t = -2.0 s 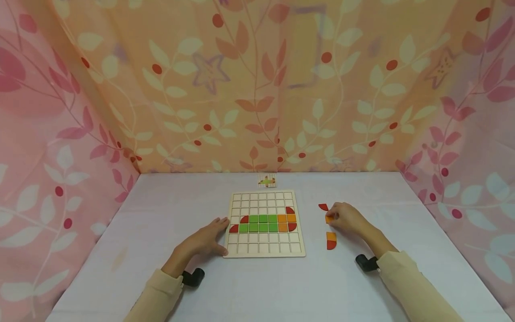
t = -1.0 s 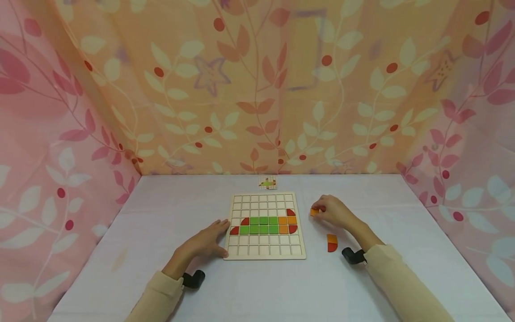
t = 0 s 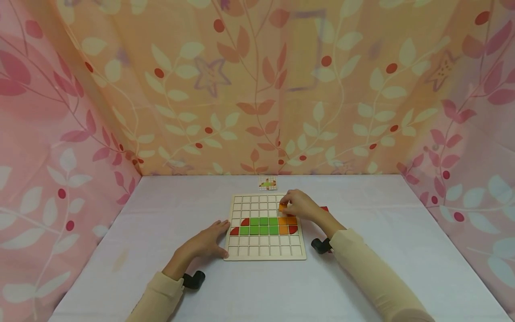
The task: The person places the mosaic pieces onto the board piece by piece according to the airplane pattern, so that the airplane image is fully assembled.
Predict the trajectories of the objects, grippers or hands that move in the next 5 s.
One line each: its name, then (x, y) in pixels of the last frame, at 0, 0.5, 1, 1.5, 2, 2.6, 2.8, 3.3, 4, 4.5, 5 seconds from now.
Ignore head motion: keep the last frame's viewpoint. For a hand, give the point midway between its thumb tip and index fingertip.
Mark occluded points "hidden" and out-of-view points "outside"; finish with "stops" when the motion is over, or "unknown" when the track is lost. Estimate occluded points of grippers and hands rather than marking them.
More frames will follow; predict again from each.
orange square tile: (282, 207) (271, 209) (264, 213) stops
red quarter-circle tile: (325, 208) (325, 208) (325, 208) (325, 208) (325, 208) hidden hidden hidden hidden (335, 214) (335, 214)
right hand: (280, 210) (269, 212) (260, 214) (260, 214) (260, 213) (282, 205) (292, 204) (312, 209) (330, 214) (335, 217) (335, 217)

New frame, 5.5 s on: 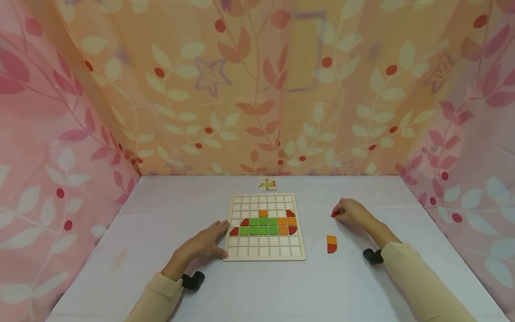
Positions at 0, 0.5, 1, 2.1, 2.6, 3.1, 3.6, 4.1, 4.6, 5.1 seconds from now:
red quarter-circle tile: (334, 215) (330, 213) (316, 207) (287, 201) (273, 202) (264, 204) stops
right hand: (334, 218) (330, 217) (314, 210) (284, 204) (270, 205) (261, 207) (260, 208) (260, 207) (265, 203) (278, 206)

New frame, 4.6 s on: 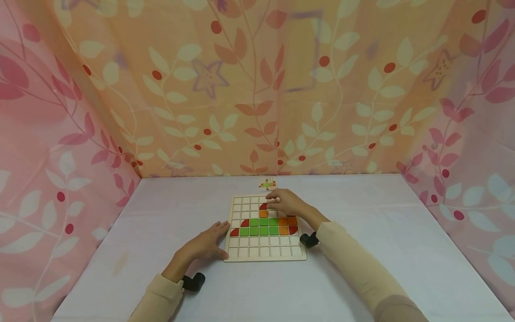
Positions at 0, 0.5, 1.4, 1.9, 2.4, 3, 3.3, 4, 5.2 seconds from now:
orange square tile: (332, 239) (332, 239) (332, 239) (332, 239) (332, 239) (333, 239) (333, 239) (325, 234) (285, 230)
right hand: (265, 203) (278, 206) (309, 224) (324, 232) (329, 236) (334, 241) (332, 242) (325, 238) (283, 234)

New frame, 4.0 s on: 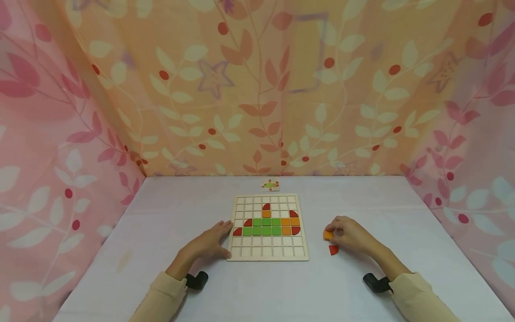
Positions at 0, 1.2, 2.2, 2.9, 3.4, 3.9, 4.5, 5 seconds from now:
orange square tile: (328, 235) (288, 230) (266, 238) stops
right hand: (327, 239) (286, 234) (263, 243) (265, 242) (269, 238) (289, 237) (315, 243) (331, 252)

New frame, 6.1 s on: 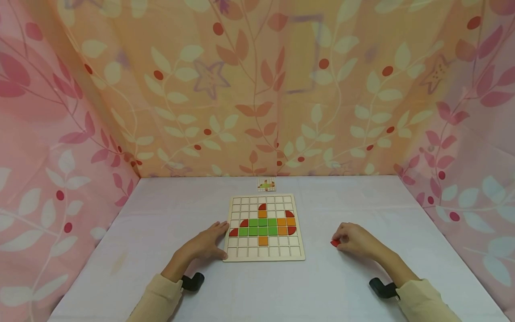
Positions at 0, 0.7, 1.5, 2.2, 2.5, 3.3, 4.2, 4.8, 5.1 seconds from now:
red quarter-circle tile: (336, 242) (335, 242) (323, 236) (305, 228) (296, 228) (273, 238) (263, 249) stops
right hand: (335, 247) (334, 247) (322, 239) (304, 231) (296, 231) (270, 243) (262, 256) stops

